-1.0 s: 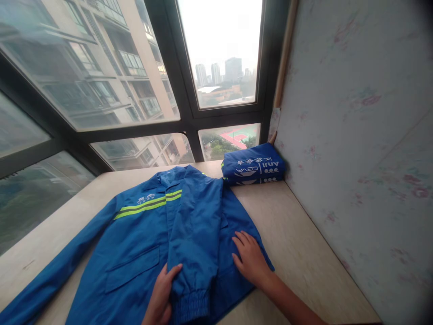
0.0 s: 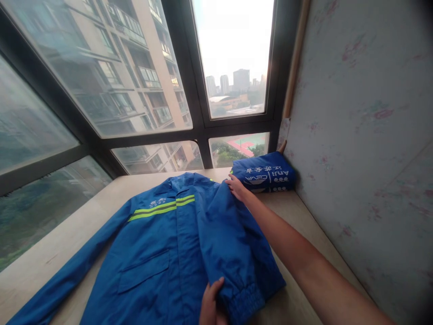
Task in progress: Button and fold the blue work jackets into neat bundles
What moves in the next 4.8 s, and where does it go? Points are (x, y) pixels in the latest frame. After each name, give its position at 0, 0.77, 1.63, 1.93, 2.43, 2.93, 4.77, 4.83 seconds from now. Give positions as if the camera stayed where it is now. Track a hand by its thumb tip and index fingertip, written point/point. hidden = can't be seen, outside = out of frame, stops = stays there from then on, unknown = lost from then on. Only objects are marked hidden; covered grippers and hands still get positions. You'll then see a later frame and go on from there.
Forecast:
blue work jacket with yellow stripes: (179, 248) (168, 250) (163, 254) (167, 253) (169, 255) (171, 263) (187, 259) (186, 258)
right hand: (225, 183)/(225, 177) (240, 241)/(236, 231) (229, 198)/(228, 197) (231, 197)/(229, 193) (208, 230)/(209, 217) (218, 226)/(218, 213) (267, 243)/(262, 238) (264, 240)/(258, 237)

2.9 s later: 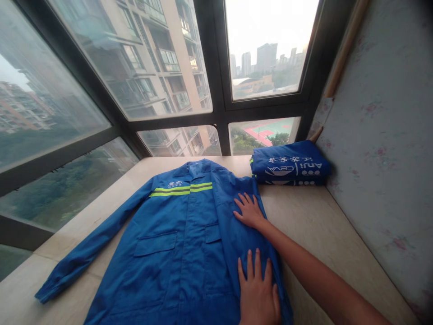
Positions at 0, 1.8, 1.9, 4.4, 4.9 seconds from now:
blue work jacket with yellow stripes: (189, 239) (204, 238) (203, 238) (184, 244) (193, 240)
right hand: (234, 212)/(235, 200) (287, 237)/(281, 230) (285, 234)/(277, 229) (205, 211)/(204, 202) (212, 206)/(210, 196)

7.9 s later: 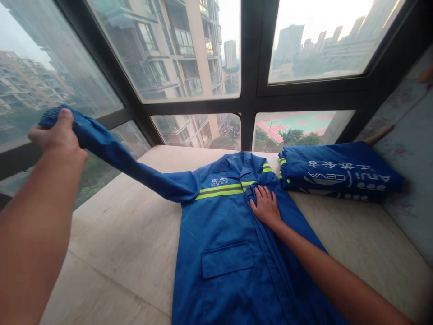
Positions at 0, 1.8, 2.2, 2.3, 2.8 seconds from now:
blue work jacket with yellow stripes: (240, 237) (234, 234) (242, 244) (244, 244) (251, 254)
right hand: (253, 200)/(255, 188) (214, 169)/(213, 170) (230, 206)/(232, 201) (232, 219)/(235, 209) (248, 271)/(248, 244)

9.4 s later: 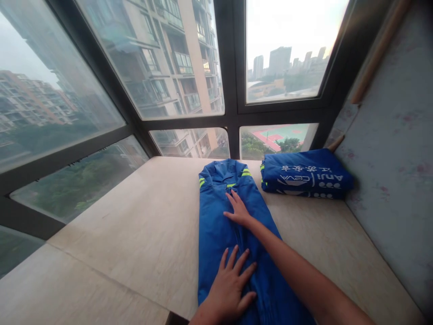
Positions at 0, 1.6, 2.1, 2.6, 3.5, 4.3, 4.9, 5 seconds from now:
blue work jacket with yellow stripes: (240, 239) (242, 245) (240, 241) (235, 228) (237, 221) (239, 227) (241, 236) (241, 237)
left hand: (255, 299)/(258, 263) (241, 299)/(253, 278) (245, 298)/(256, 285) unknown

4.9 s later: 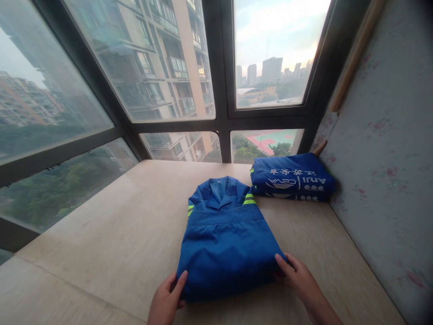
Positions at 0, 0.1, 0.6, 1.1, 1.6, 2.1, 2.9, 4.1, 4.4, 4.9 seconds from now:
blue work jacket with yellow stripes: (229, 242) (229, 243) (229, 246) (228, 246) (227, 245) (227, 240) (233, 265) (238, 280) (237, 279) (236, 277)
left hand: (188, 272)/(188, 275) (186, 276)/(186, 280) (185, 286)/(184, 285) (192, 241)/(191, 238) (202, 242)/(200, 224) (219, 242)/(217, 223) (219, 274)/(222, 250) (185, 298)/(208, 284) (191, 287)/(206, 274) (195, 282)/(206, 269)
right hand: (276, 255)/(272, 258) (276, 257)/(272, 264) (272, 261)/(272, 262) (256, 226)/(260, 217) (247, 228)/(245, 212) (239, 236)/(236, 217) (252, 267)/(247, 248) (285, 276)/(268, 273) (288, 276)/(269, 259) (269, 248)/(255, 246)

